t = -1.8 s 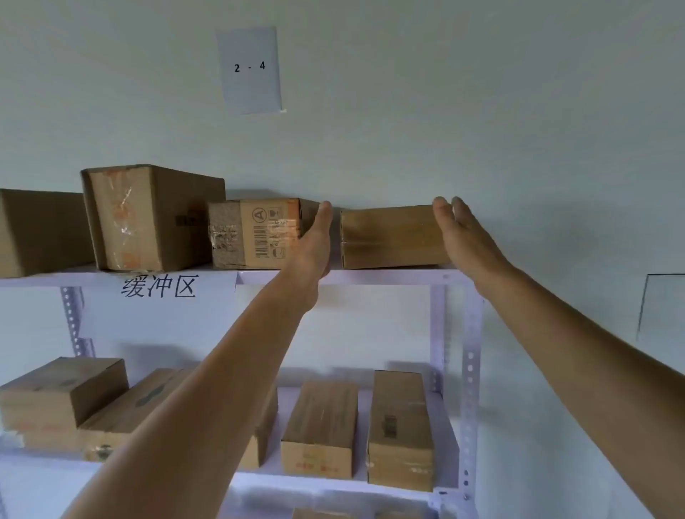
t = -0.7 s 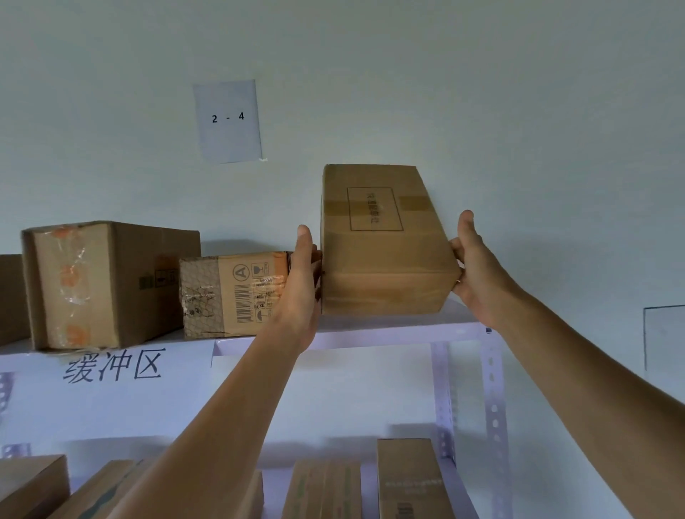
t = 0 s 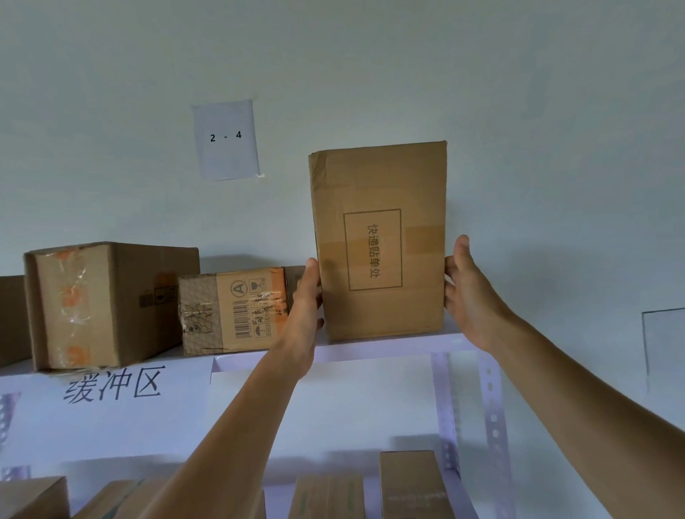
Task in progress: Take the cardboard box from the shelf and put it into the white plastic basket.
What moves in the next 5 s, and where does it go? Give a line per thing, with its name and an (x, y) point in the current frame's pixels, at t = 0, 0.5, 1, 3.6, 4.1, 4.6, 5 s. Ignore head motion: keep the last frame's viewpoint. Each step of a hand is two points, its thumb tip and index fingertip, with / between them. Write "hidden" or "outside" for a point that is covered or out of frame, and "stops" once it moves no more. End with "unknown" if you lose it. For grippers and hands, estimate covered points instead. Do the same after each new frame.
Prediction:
flat brown cardboard box with blue-white label: (380, 242) (375, 231) (391, 313) hidden hidden outside outside
left hand: (314, 259)/(332, 268) (287, 247)/(325, 258) (292, 261)/(339, 277) unknown
right hand: (459, 241)/(426, 257) (469, 228)/(423, 244) (482, 246)/(418, 278) unknown

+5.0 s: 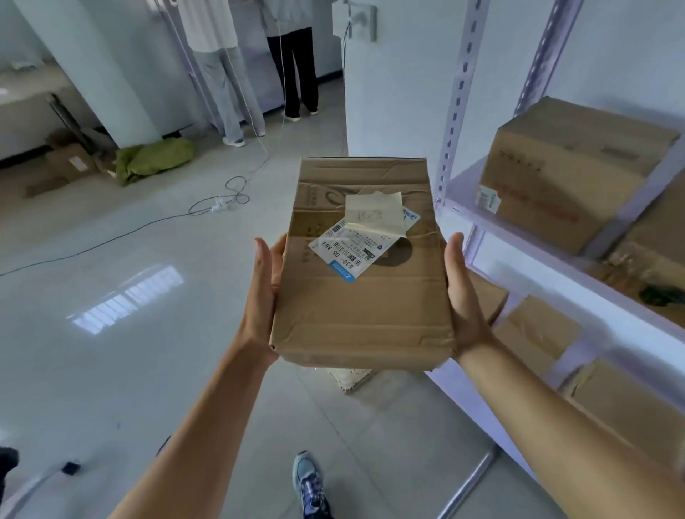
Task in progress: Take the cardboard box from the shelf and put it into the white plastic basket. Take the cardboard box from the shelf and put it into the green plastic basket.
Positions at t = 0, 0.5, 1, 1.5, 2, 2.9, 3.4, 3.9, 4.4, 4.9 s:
flat brown cardboard box with blue-white label: (364, 263) (315, 218) (350, 230) (365, 265) (375, 288) (378, 288) (358, 260) (358, 260) (358, 260) hidden
left hand: (262, 238)/(317, 233) (263, 177)/(294, 191) (324, 188)/(341, 207) (352, 240)/(360, 253) (367, 274)/(362, 274) (369, 288)/(368, 288) (376, 223)/(382, 234) (362, 153)/(377, 154) (360, 126)/(406, 131) (566, 130)/(676, 151)
right hand: (448, 237)/(392, 236) (370, 209)/(348, 211) (386, 224)/(384, 242) (387, 260)/(388, 276) (387, 291)/(389, 300) (392, 290)/(391, 298) (400, 236)/(408, 240) (383, 153)/(401, 155) (369, 120)/(436, 119) outside

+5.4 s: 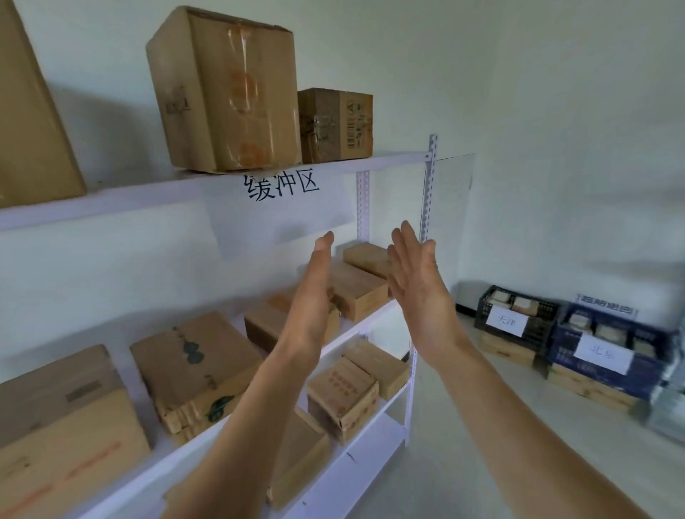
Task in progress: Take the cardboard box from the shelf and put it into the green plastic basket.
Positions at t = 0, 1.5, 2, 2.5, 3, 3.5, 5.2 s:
printed cardboard box with dark pattern and orange edge: (335, 125) (335, 125) (352, 99) (346, 91) (349, 85) (359, 89) (434, 140)
left hand: (320, 236)/(343, 224) (312, 73)/(300, 107) (307, 56)/(319, 94) (315, 64)/(300, 87) (307, 57)/(299, 78) (306, 74)/(331, 87) (433, 126)/(378, 143)
right hand: (425, 242)/(399, 225) (387, 88)/(353, 114) (397, 77)/(365, 93) (390, 90)/(352, 97) (396, 82)/(364, 95) (404, 93)/(370, 100) (502, 136)/(425, 135)

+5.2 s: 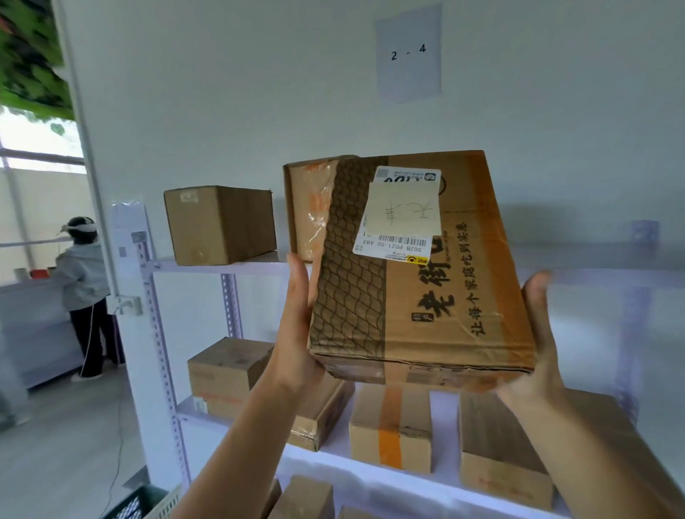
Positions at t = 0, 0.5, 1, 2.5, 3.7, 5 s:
printed cardboard box with dark pattern and orange edge: (417, 268) (208, 341) (37, 402) outside (72, 476) (125, 514)

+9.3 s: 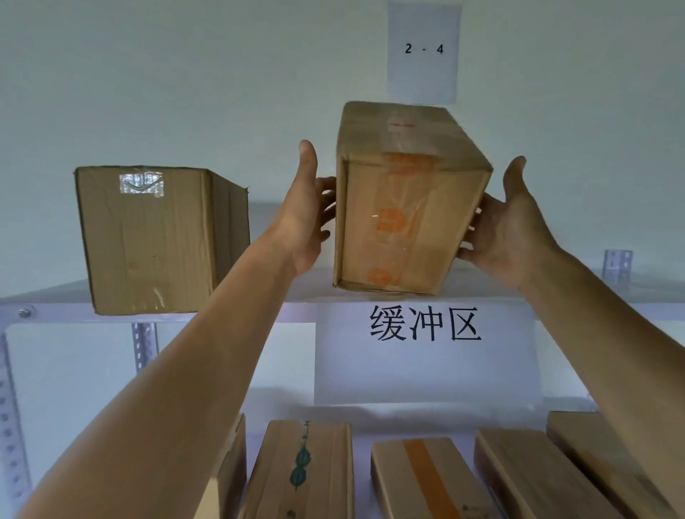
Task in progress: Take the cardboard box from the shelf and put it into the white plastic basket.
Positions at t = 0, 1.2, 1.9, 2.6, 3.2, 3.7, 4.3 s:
tall cardboard box with orange-printed clear tape: (405, 200) (397, 184) (391, 238) (415, 217) (391, 335) outside outside
left hand: (304, 145)/(351, 182) (307, 152)/(347, 180) (320, 171)/(374, 193) (296, 195)/(378, 190) (117, 378)/(314, 327) unknown
right hand: (518, 158)/(442, 192) (519, 169)/(449, 185) (513, 179)/(443, 198) (530, 212)/(455, 197) (563, 361)/(541, 380) unknown

